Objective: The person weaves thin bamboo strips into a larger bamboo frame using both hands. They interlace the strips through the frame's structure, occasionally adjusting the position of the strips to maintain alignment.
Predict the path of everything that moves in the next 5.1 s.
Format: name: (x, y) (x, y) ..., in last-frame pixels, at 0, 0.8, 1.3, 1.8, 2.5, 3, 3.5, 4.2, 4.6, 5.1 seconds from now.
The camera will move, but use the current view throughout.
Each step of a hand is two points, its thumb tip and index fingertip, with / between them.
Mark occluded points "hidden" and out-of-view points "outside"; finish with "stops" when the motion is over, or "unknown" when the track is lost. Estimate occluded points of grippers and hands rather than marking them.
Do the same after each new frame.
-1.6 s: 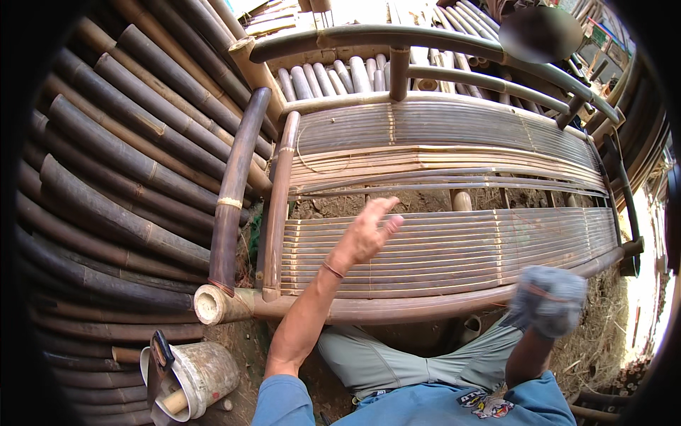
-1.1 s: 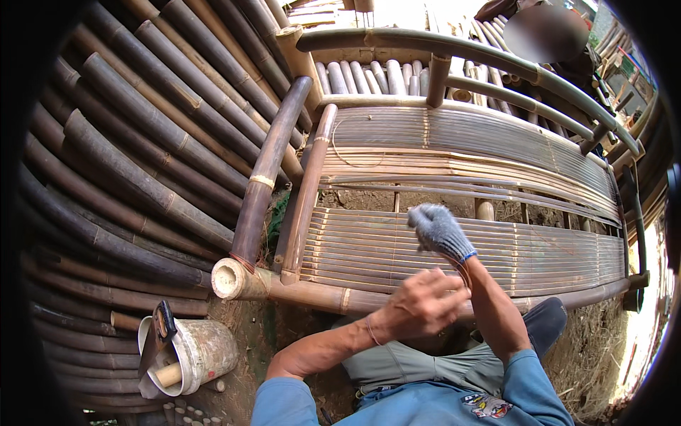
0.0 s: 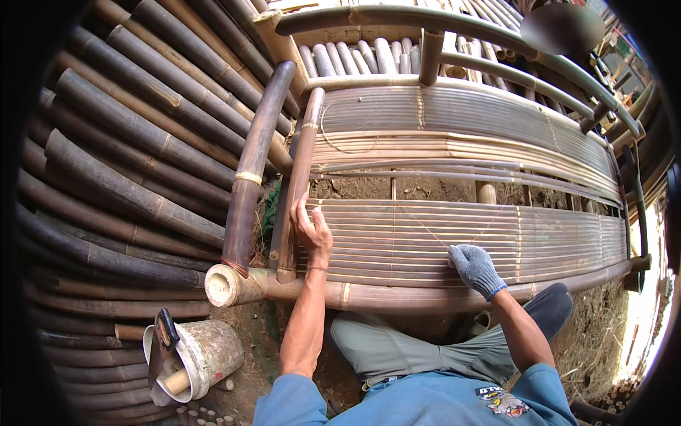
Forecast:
long thin bamboo slat: (500, 178) (500, 178) (500, 178) (500, 178) (500, 178) (530, 181) (535, 198) (509, 199) (516, 194) (516, 194)
thin copper wire: (428, 229) (427, 230) (426, 234) (425, 231) (415, 243) (408, 251) (408, 251) (408, 251) (408, 230) (390, 210)
left hand: (318, 207)/(313, 191) (358, 221)/(357, 218) (453, 323)/(452, 323) (312, 208)/(311, 206) (398, 184)/(393, 170) (360, 186)/(345, 172) (361, 184)/(350, 186) (359, 209)/(353, 190) (409, 272)/(428, 254) (355, 190)/(361, 195)
right hand: (453, 248)/(456, 260) (445, 254)/(450, 259) (443, 255)/(446, 258) (444, 256)/(447, 258) (514, 363)/(521, 335) (525, 180)/(526, 180) (529, 198)/(530, 200) (457, 288)/(475, 273) (426, 292)/(433, 301) (481, 182)/(484, 187)

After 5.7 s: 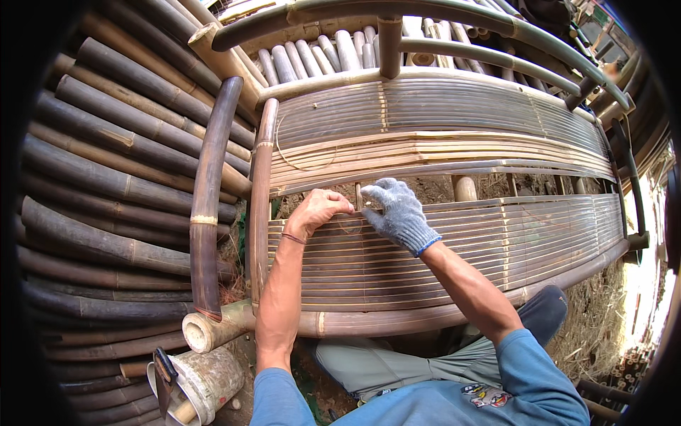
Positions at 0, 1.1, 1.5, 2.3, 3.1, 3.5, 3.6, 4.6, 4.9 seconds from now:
thin copper wire: (356, 211) (375, 206) (401, 227) hidden (408, 257) stops
thin copper wire: hidden hidden (546, 222) (546, 222) (562, 219) (490, 196) (494, 198) (557, 240) (568, 217)
left hand: (353, 207)/(351, 210) (336, 207)/(336, 198) (350, 205)/(345, 215) (486, 214)/(495, 200) (531, 209)/(528, 197) (468, 192)/(467, 191) (485, 196)/(481, 196) (581, 289)/(578, 286) (551, 231)/(551, 213)
right hand: (367, 208)/(367, 192) (442, 171)/(431, 195) (422, 236)/(442, 252) (499, 369)/(488, 359) (586, 224)/(577, 222) (540, 183)/(540, 188) (512, 191)/(510, 193) (586, 226)/(575, 241) (585, 196)/(578, 210)

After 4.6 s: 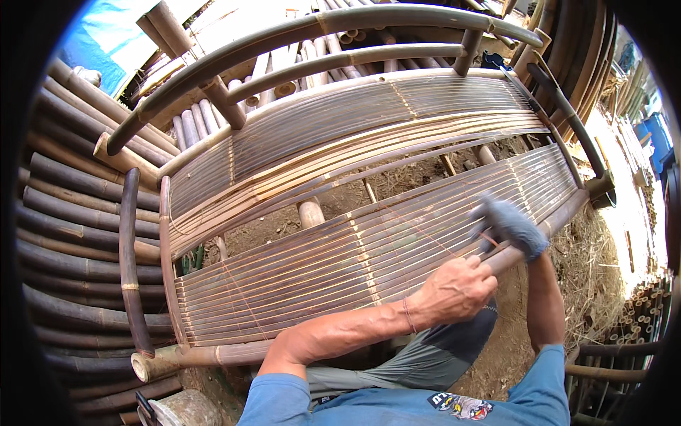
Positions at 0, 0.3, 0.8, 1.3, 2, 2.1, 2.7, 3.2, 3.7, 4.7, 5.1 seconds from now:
thin copper wire: (431, 236) (424, 208) (410, 219) (413, 233) (419, 268) (419, 268) (419, 268) (419, 268) hidden hidden hidden
thin copper wire: hidden hidden hidden hidden hidden hidden (469, 204) (475, 190) (438, 182) (541, 214) (511, 150)
left hand: (487, 287)/(480, 285) (398, 234)/(395, 212) (368, 207)/(360, 219) (366, 209)/(360, 214) (381, 231)/(378, 223) (381, 233)/(379, 224) (465, 216)/(470, 188) (501, 206)/(488, 214) (428, 183)/(424, 183) (555, 241)/(552, 239) (435, 179)/(426, 181)
right hand: (483, 204)/(479, 224) (450, 172)/(447, 192) (436, 226)/(452, 235) (442, 257)/(449, 259) (548, 278)/(561, 268) (537, 251)/(545, 236) (480, 217)/(481, 216) (575, 182)/(572, 182) (440, 182)/(437, 182) (517, 186)/(507, 205) (541, 99)/(546, 121)

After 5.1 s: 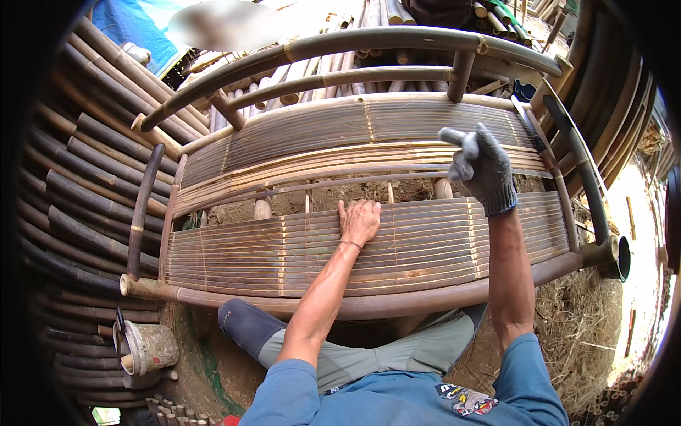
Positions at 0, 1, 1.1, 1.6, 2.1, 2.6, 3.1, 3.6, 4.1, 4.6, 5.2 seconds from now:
thin copper wire: (426, 186) (460, 264) (460, 264) (460, 264) (460, 264) (460, 264) (460, 264) (460, 264) (460, 264) (460, 264) hidden
thin copper wire: hidden hidden hidden (558, 250) (502, 196) (519, 192) (553, 236) (520, 213) (540, 209) (525, 229) hidden
left hand: (377, 203)/(373, 203) (426, 205)/(429, 191) (455, 204)/(459, 189) (527, 232)/(533, 213) (492, 193)/(490, 195) (516, 188)/(513, 191) (515, 218)/(498, 195) (518, 225)/(502, 192) (521, 224)/(504, 195) (519, 224)/(503, 194) (469, 199)/(467, 197)
right hand: (480, 128)/(475, 157) (531, 304)/(535, 311) (555, 290)/(569, 286) (570, 275)/(567, 272) (516, 190)/(513, 191) (521, 196)/(518, 188) (610, 272)/(621, 265) (524, 221)/(526, 227) (556, 216)/(557, 227) (541, 253)/(539, 250) (546, 246)/(547, 241)

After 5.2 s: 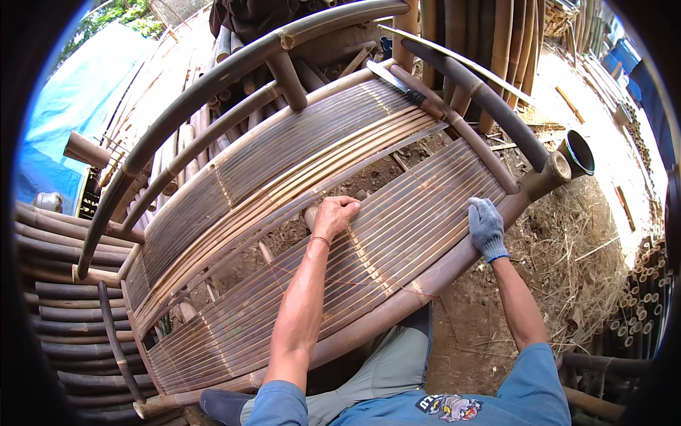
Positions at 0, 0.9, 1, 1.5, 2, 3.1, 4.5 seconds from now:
long thin bamboo slat: (287, 213) (287, 213) (287, 213) (287, 213) (287, 213) (323, 216) (331, 238)
left hand: (357, 205)/(356, 202) outside/(244, 419) outside/(242, 423) outside outside (307, 224)/(293, 231) (281, 269)/(270, 275)
right hand: (473, 206)/(472, 201) (496, 197)/(496, 186) (481, 218)/(483, 207) (558, 393)/(565, 379) outside (417, 147)/(427, 138) (425, 155)/(428, 160)

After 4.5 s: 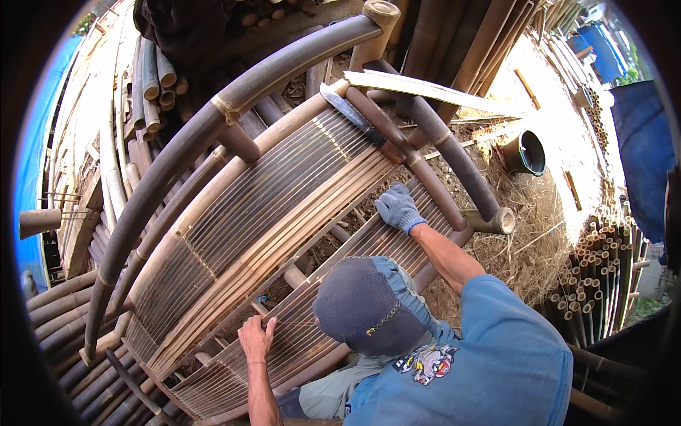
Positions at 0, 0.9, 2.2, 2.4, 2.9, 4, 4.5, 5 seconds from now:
thin copper wire: hidden (372, 239) (374, 220) (363, 228) (361, 230) (395, 222) (426, 216) (373, 220)
left hand: (274, 318)/(265, 322) (362, 261)/(344, 238) (350, 231)/(347, 230) (354, 228)/(351, 229) (353, 228)/(349, 231) (357, 227)/(358, 228) (359, 234)/(350, 226) (368, 244)/(359, 232)
right hand: (380, 198)/(383, 199) (378, 245)/(385, 244) (393, 187)/(397, 190) (366, 215)/(368, 216) (364, 223)/(364, 221) (450, 218)/(446, 217) (522, 183)/(529, 168) (385, 218)/(387, 218)

